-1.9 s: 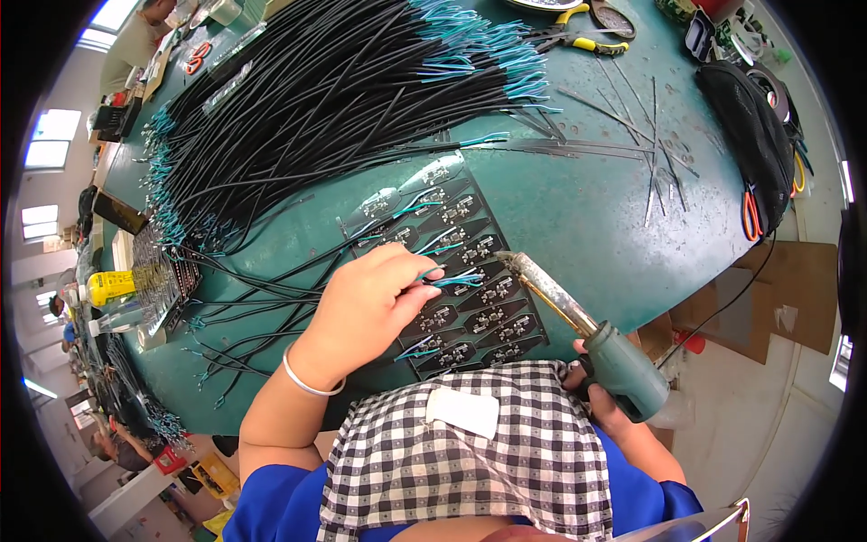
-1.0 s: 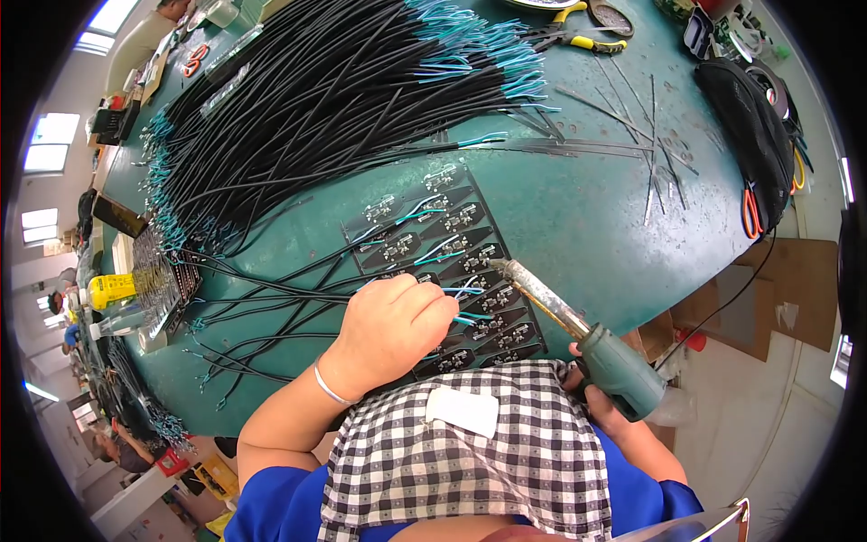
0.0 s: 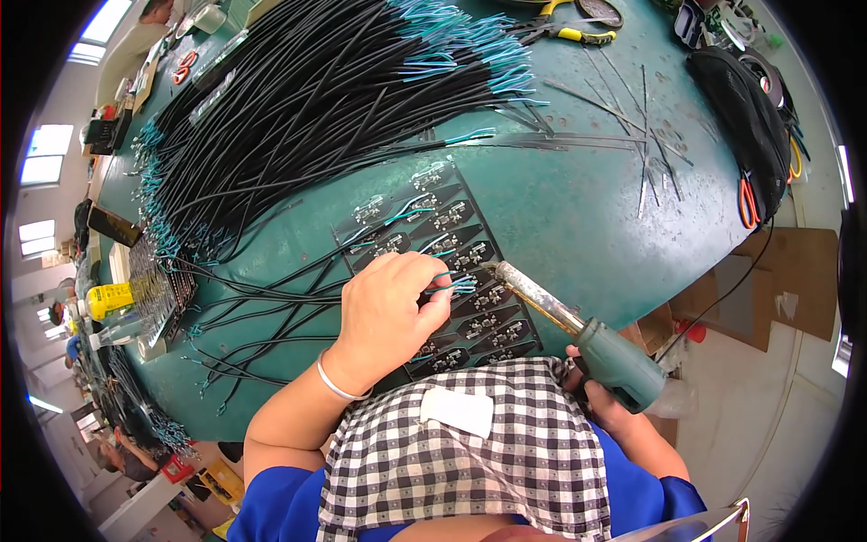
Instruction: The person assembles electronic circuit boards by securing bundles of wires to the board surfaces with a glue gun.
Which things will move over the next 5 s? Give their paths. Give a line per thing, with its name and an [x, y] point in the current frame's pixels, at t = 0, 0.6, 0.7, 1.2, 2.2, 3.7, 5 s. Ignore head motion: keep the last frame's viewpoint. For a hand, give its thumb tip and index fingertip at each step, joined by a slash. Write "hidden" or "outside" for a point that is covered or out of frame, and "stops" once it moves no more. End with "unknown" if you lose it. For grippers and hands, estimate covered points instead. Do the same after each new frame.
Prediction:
green soldering gun: [606, 351] [610, 349] [610, 346] [611, 347] [595, 354] [615, 337] [594, 369]
small bunch of black wires with blue tips: [328, 298] [301, 293] [312, 295] [317, 297] [331, 299] [329, 282] [342, 307]
left hand: [442, 291]/[438, 280] [425, 287]/[411, 272] [439, 301]/[432, 277] [438, 293]/[441, 282] [436, 306]/[454, 288] [453, 263]/[448, 244] [449, 313]/[466, 300]
right hand: [584, 382]/[573, 343] [589, 380]/[579, 338] [591, 380]/[580, 336] [579, 378]/[585, 342] [571, 384]/[568, 366] [588, 371]/[584, 333] [575, 394]/[567, 370]

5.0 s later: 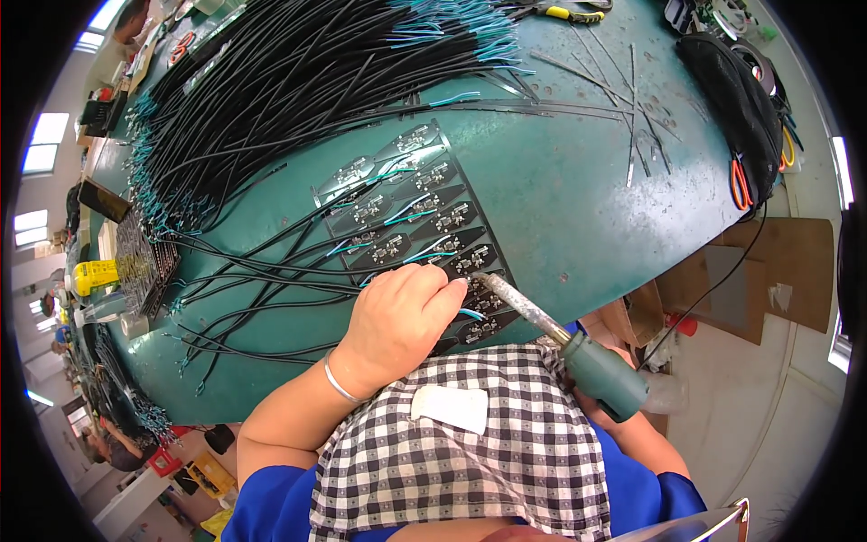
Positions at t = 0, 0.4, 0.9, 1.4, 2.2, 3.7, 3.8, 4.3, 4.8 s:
green soldering gun: [591, 364] [588, 364] [606, 360] [618, 376] [587, 370] [581, 353] [596, 354] [616, 349] [606, 371]
small bunch of black wires with blue tips: [329, 290] [330, 290] [329, 290] [327, 289] [330, 292] [323, 286] [322, 286] [302, 345] [317, 349]
left hand: [442, 301]/[459, 286] [445, 304]/[456, 286] [445, 301]/[454, 284] [436, 308]/[456, 290] [447, 310]/[461, 293] [446, 278]/[442, 272] [447, 278]/[442, 271] [442, 270]/[439, 263] [445, 310]/[456, 305]
right hand: [570, 390]/[563, 366] [568, 387]/[562, 366] [577, 391]/[570, 354] [592, 389]/[591, 371] [571, 388]/[566, 360] [559, 376]/[559, 354] [559, 385]/[563, 351] [585, 376]/[578, 344] [577, 394]/[576, 381]

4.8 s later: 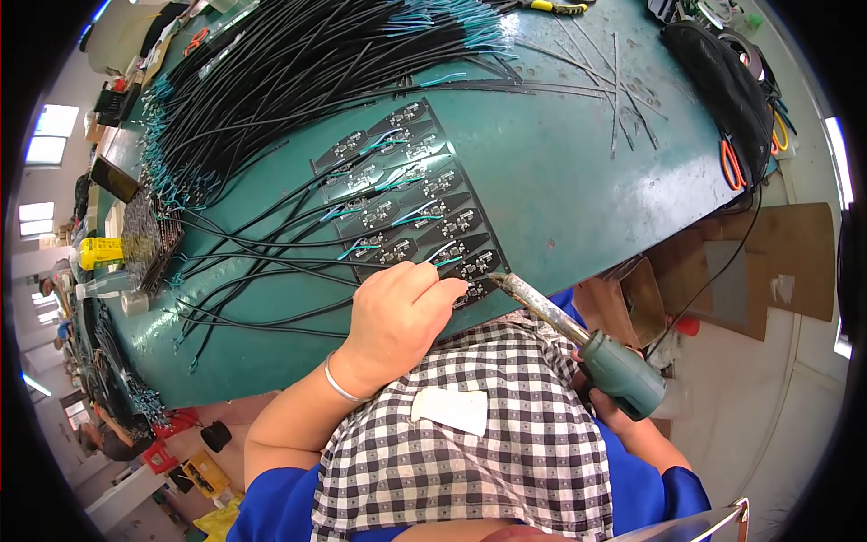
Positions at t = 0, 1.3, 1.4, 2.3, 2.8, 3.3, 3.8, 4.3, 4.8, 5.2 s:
green soldering gun: [611, 363] [599, 371] [597, 370] [609, 361] [597, 362] [597, 367] [646, 273] [511, 109] [700, 152] [735, 237]
black circuit board panel: [409, 210] [409, 210] [409, 210] [409, 210] [409, 210] [409, 210] [409, 210] [409, 210] [409, 210] [367, 221]
left hand: [445, 295]/[455, 288] [454, 318]/[466, 310] [453, 314]/[465, 308] [454, 314]/[462, 307] [447, 298]/[447, 296] [454, 304]/[454, 302] [453, 301]/[452, 299] [281, 261]/[262, 241] [405, 207]/[442, 161] [372, 214]/[408, 173]
right hand: [581, 387]/[580, 374] [578, 388]/[571, 375] [577, 389]/[570, 373] [575, 383]/[579, 353] [573, 385]/[568, 362] [574, 394]/[572, 363] [632, 331]/[599, 276] [510, 137]/[489, 96] [701, 167]/[672, 120] [728, 254]/[719, 195]

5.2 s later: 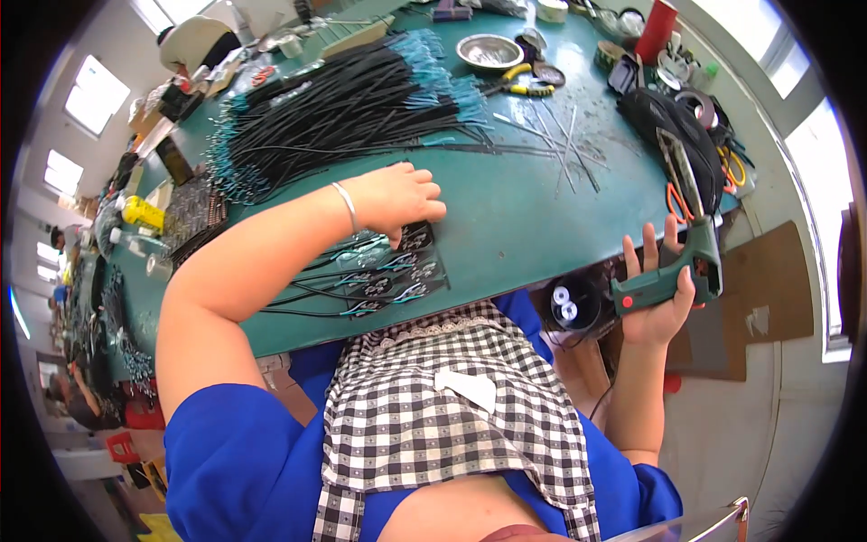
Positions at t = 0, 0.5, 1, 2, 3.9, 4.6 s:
green soldering gun: [694, 257] [699, 284] [753, 318] [660, 230] [669, 220] [596, 193]
black circuit board panel: [390, 251] [354, 154] [396, 195] [460, 260] stops
small bunch of black wires with blue tips: [291, 310] [271, 265] [385, 253] [585, 239] stops
bunch of black wires with blue tips: hidden hidden hidden hidden [131, 246] [292, 269]
left hand: [396, 245]/[430, 215] [322, 125]/[333, 108] unknown
right hand: [688, 270]/[678, 228] [690, 295]/[684, 256] [729, 347]/[740, 293] [660, 243]/[645, 217] [675, 242]/[655, 224] [601, 225]/[567, 218]

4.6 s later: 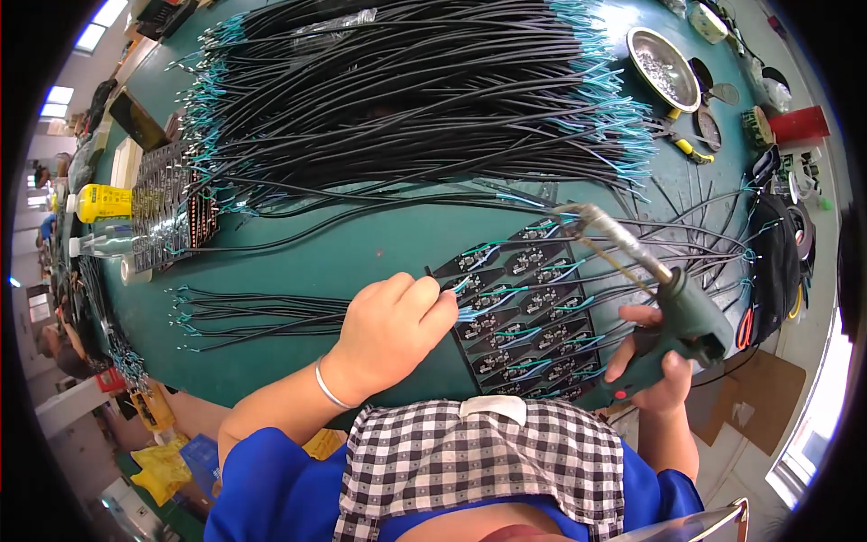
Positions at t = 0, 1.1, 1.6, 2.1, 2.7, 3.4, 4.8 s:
green soldering gun: [681, 306] [600, 365] [598, 366] [616, 370] [601, 375] [636, 372] [636, 369]
left hand: [435, 311]/[443, 300] [448, 298]/[460, 283] [448, 299]/[460, 283] [449, 303]/[463, 288] [451, 315]/[468, 297] [452, 308]/[460, 298] [442, 320]/[469, 303]
right hand: [672, 358]/[641, 301] [574, 392]/[571, 369] [575, 393]/[572, 367] [585, 398]/[583, 372] [575, 401]/[571, 380] [599, 396]/[596, 374] [604, 402]/[600, 360]

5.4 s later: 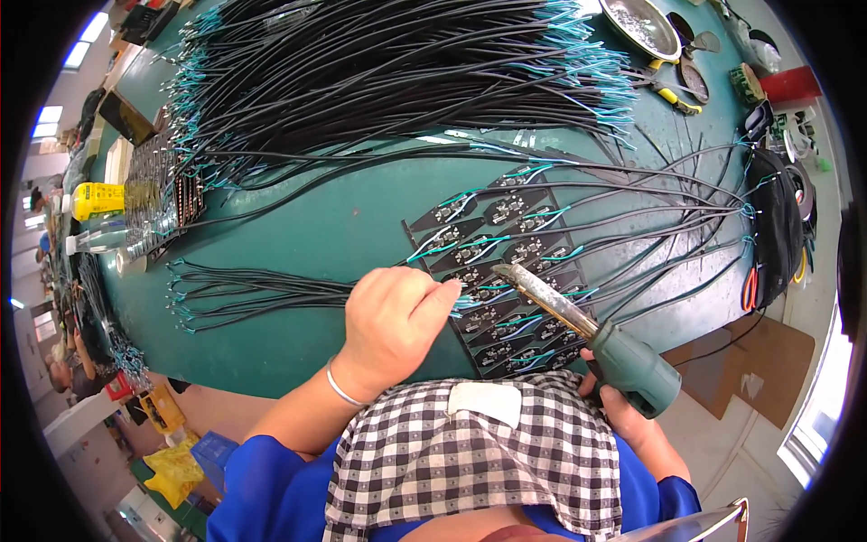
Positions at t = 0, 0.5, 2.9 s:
green soldering gun: [623, 358] [599, 352] [630, 364]

